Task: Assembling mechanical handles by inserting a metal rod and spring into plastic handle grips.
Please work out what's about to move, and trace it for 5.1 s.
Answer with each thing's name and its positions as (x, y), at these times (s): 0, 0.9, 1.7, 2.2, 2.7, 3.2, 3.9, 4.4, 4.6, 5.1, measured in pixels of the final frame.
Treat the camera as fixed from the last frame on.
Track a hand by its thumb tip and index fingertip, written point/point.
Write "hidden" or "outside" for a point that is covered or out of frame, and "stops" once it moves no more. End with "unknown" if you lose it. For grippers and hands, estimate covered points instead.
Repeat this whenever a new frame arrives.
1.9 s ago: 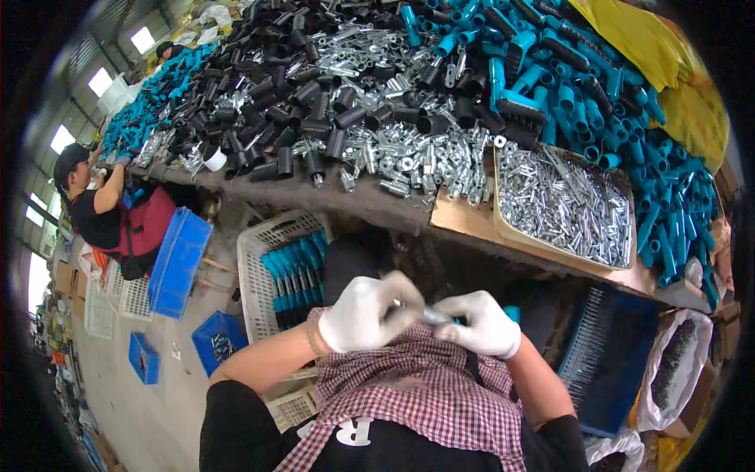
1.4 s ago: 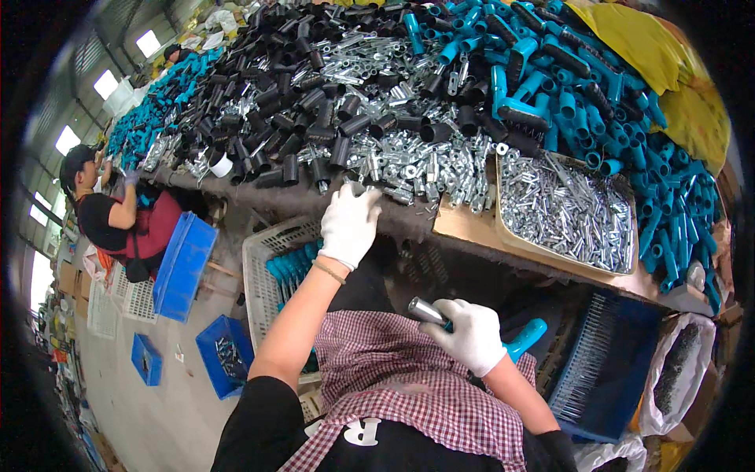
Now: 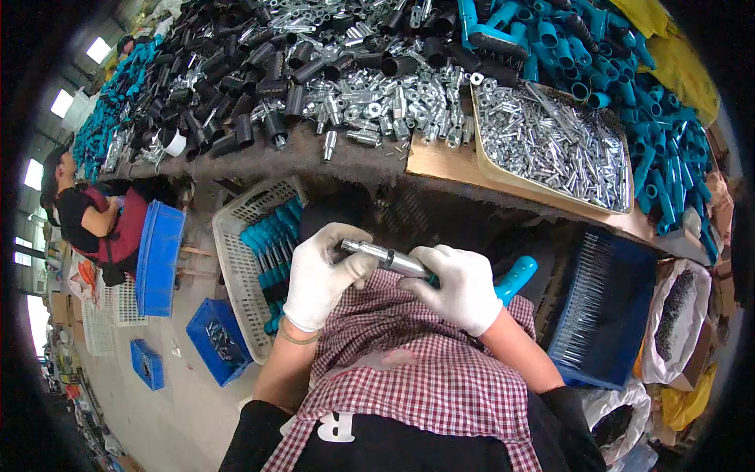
teal and black handle assembly with metal shaft: (448, 278) (453, 299) (469, 286) (454, 286) (450, 284) (458, 282) (455, 272) (429, 260) (422, 253) (428, 279)
threaded metal tip fitting: (365, 248) (398, 304) (372, 269) (374, 273) (369, 278) (415, 257) (501, 216) hidden hidden hidden
left hand: (376, 256)/(364, 241) (379, 313)/(394, 303) (383, 273)/(376, 258) (380, 291)/(375, 260) (376, 293)/(386, 277) (398, 287)/(395, 265) (428, 322)/(415, 230) (401, 293)/(400, 266) (400, 278)/(399, 256) (414, 281)/(422, 254)
right hand: (402, 288)/(415, 263) (424, 324)/(415, 306) (407, 297)/(420, 269) (413, 307)/(415, 278) (410, 303)/(414, 273) (418, 300)/(426, 269) (491, 250)/(453, 244) (474, 204)/(460, 212) (457, 206)/(444, 212) (431, 272)/(430, 272)

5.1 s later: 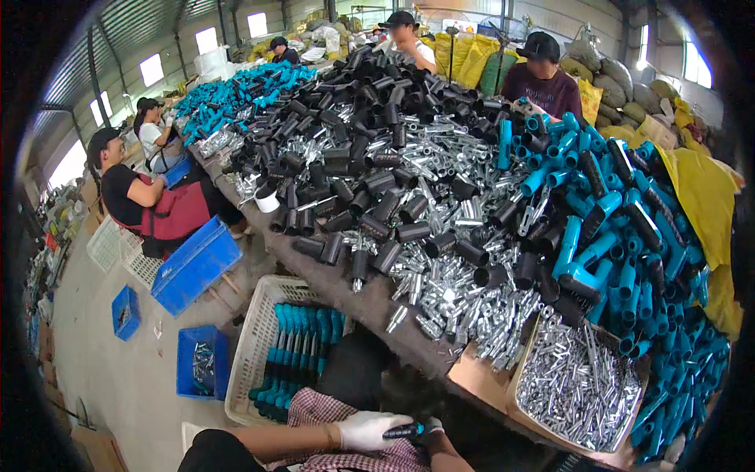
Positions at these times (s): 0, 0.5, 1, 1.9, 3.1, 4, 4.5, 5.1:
teal and black handle assembly with metal shaft: (405, 431) (409, 427) (426, 425) (413, 428) (418, 435) hidden hidden hidden
left hand: (395, 440)/(412, 420) (398, 439)/(408, 417) (418, 435)/(418, 413) (409, 438)/(406, 429) (409, 440)/(403, 430) (409, 436)/(400, 431) (410, 435)/(402, 431) (420, 437)/(407, 430)
right hand: (409, 421)/(408, 420) (394, 415)/(390, 411) (419, 395)/(415, 389) (418, 406)/(416, 404) (423, 407)/(419, 405) (413, 400)/(415, 398) (419, 395)/(416, 398) (420, 396)/(421, 393)

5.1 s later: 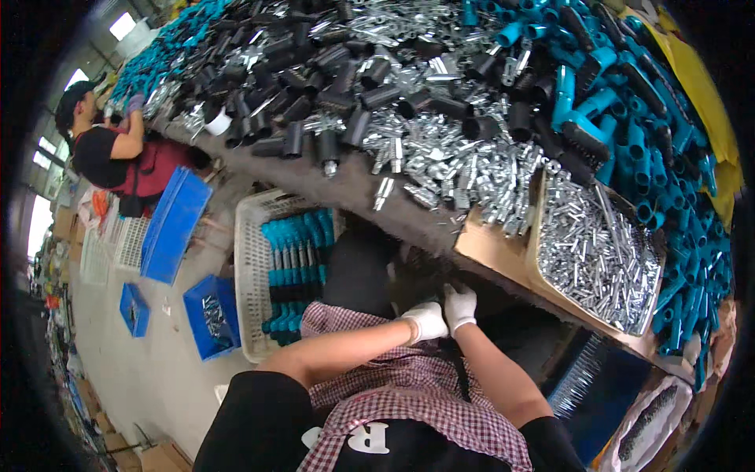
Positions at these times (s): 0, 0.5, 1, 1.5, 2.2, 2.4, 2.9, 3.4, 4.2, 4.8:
teal and black handle assembly with metal shaft: hidden hidden (280, 312) (304, 270) (302, 256) (307, 258) (305, 256) (284, 279) stops
threaded metal tip fitting: hidden hidden (351, 277) (321, 352) hidden hidden hidden hidden hidden hidden
left hand: (449, 333)/(435, 324) (451, 334)/(440, 325) (249, 362)/(249, 307) (298, 289)/(327, 279) (312, 281)/(301, 264) (317, 288)/(305, 269) (303, 279)/(307, 274) (366, 185)/(377, 171) (429, 184)/(431, 153) (352, 162)/(317, 136)
right hand: (445, 284)/(445, 281) (451, 287)/(451, 285) (416, 332)/(428, 288) (326, 307)/(331, 302) (424, 300)/(420, 298) (435, 312)/(430, 312) (426, 315)/(421, 309) (451, 285)/(446, 273) (446, 244)/(447, 236) (451, 243)/(448, 236)

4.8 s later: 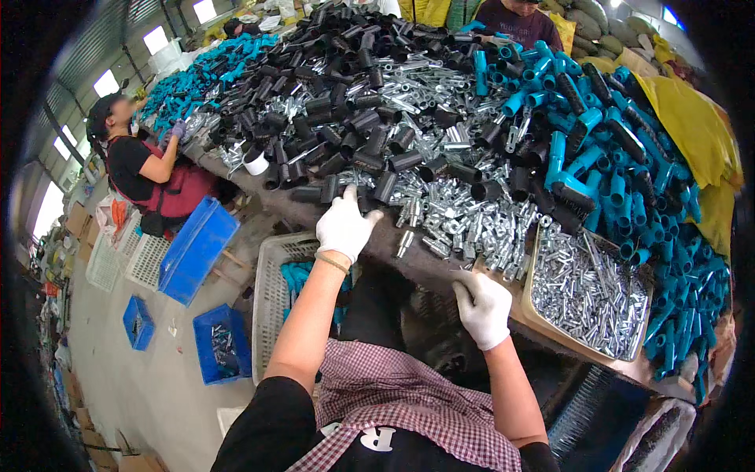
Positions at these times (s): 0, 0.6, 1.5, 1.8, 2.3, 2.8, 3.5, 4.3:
black plastic sleeve: (362, 203) (415, 270) (382, 215) stops
slotted metal shaft: hidden (445, 262) (457, 266) (453, 272) (468, 266) (443, 360) (432, 348) (442, 362)
short metal tube: hidden hidden hidden (454, 147) (425, 240) (450, 354) (409, 332) (459, 368)
left hand: (378, 214)/(348, 189) (389, 258)/(410, 253) (371, 206)/(373, 192) (435, 152)/(435, 142) (408, 224)/(414, 220) (446, 378)/(445, 357) (428, 350)/(419, 320) (429, 368)/(438, 335)
right hand: (459, 284)/(457, 278) (458, 277)/(456, 266) (491, 269)/(476, 267) (481, 271)/(469, 269) (510, 274)/(488, 271) (488, 343)/(479, 324) (584, 228)/(587, 228) (484, 378)/(476, 362)

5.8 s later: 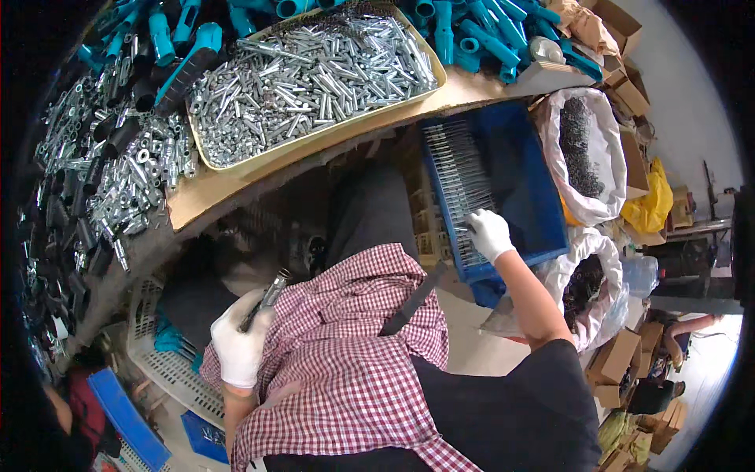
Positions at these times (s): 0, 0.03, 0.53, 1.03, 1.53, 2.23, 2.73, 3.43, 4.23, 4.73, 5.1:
slotted metal shaft: (264, 303) (264, 303) (251, 289) (189, 309) (209, 314) (233, 337) (234, 344) (228, 336) (224, 317) (222, 327) (237, 350)
short metal tube: (275, 289) (274, 289) (254, 268) (182, 287) (210, 292) (242, 320) (245, 322) (234, 314) (230, 297) (231, 309) hidden
thin metal rod with thick end: (468, 227) (468, 226) (321, 248) (233, 320) (253, 296) (258, 297) (253, 308) hidden hidden hidden hidden
teal plastic grip tube: (162, 35) (162, 35) (162, 35) (162, 35) (162, 35) (162, 35) (162, 35) (162, 35) (166, 22) (262, 282) (261, 323)
left hand: (266, 311)/(259, 297) (266, 311)/(259, 297) (263, 311)/(241, 276) (198, 327)/(183, 299) (223, 327)/(197, 303) (246, 346)/(226, 325) (248, 351)/(231, 329) (242, 342)/(223, 322) (233, 328)/(216, 308) (227, 337)/(211, 314) (262, 354)/(235, 322)
right hand: (469, 232)/(469, 222) (469, 233)/(470, 223) (338, 234)/(331, 220) (243, 326)/(239, 311) (264, 291)/(262, 283) (260, 312)/(257, 292) (242, 284)/(231, 288) (223, 284)/(213, 279) (177, 31)/(191, 11) (270, 290)/(274, 252) (274, 325)/(253, 299)

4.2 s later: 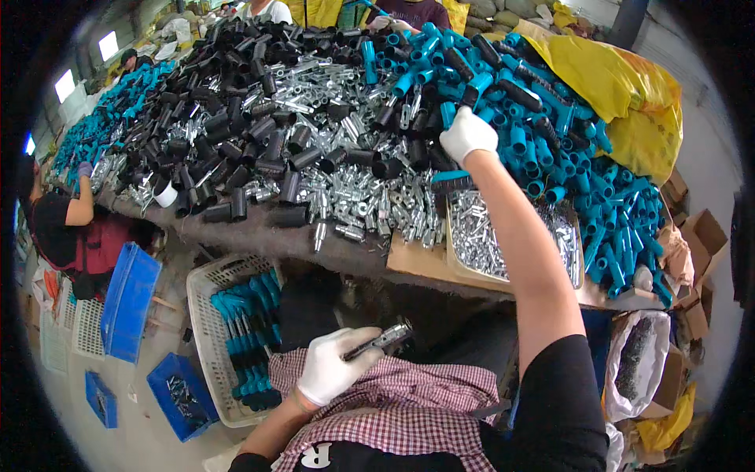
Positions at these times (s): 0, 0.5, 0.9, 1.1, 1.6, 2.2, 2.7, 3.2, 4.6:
slotted metal shaft: (376, 342) (372, 347) (367, 369) (365, 378) (412, 355) (399, 351) hidden hidden (398, 347)
teal plastic grip tube: (449, 116) (443, 340) (410, 363) (405, 370) (415, 355) (402, 351) (390, 357) (404, 367) (402, 348)
small metal pin: hidden hidden hidden hidden hidden (475, 244) (396, 351) (398, 359) hidden
left hand: (377, 354)/(375, 333) (371, 356)/(371, 334) (385, 383)/(384, 351) (389, 393)/(394, 357) (409, 377)/(407, 343) (397, 372)/(393, 340) (392, 371)/(386, 344) (393, 383)/(390, 356) (390, 367)/(392, 334)
right hand: (451, 129)/(463, 122) (455, 346)/(449, 327) (419, 369)/(412, 346) (414, 366)/(406, 356) (437, 287)/(438, 277) (476, 243)/(475, 242) (406, 356)/(406, 346) (405, 367)/(408, 354) (493, 233)/(492, 234)

